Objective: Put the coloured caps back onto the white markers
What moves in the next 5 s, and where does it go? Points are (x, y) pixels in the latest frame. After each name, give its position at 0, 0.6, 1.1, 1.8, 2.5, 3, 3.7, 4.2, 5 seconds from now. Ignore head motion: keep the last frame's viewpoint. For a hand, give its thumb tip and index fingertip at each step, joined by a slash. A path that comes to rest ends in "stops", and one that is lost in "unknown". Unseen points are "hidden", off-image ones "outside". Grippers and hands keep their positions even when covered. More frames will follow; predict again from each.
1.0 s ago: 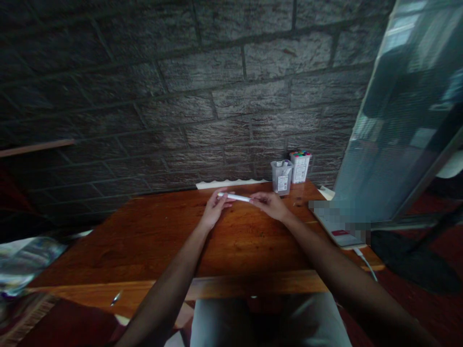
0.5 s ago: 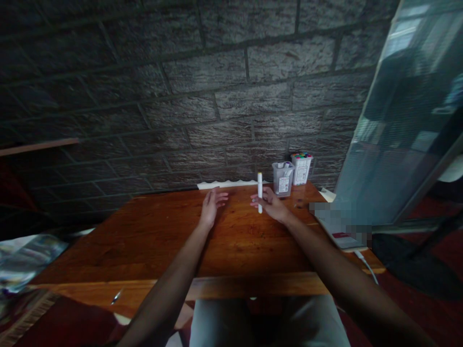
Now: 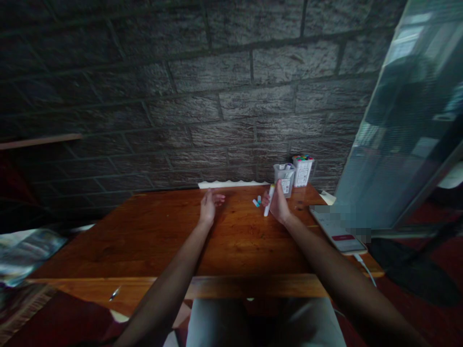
white marker with yellow cap: (269, 200) (269, 202) (279, 199) (299, 176) hidden hidden hidden hidden hidden
white marker: hidden hidden (270, 209) (270, 209) (270, 209) (270, 209) (272, 206) (267, 208) (252, 211)
light blue marker cap: (256, 203) (256, 203) (256, 203) (256, 203) (256, 203) (256, 203) (256, 203) (250, 205) (239, 208)
left hand: (211, 188)/(219, 191) (214, 189)/(223, 194) (214, 189)/(222, 193) (215, 190)/(222, 194) (217, 191)/(223, 194) (216, 190)/(223, 194) (251, 211)/(261, 208) unknown
right hand: (276, 179)/(271, 195) (269, 180)/(270, 197) (281, 177)/(273, 187) (292, 174)/(292, 169) (286, 176)/(299, 158) (267, 202)/(269, 200) (271, 204)/(271, 208) (265, 206)/(262, 205) (258, 214)/(256, 211)

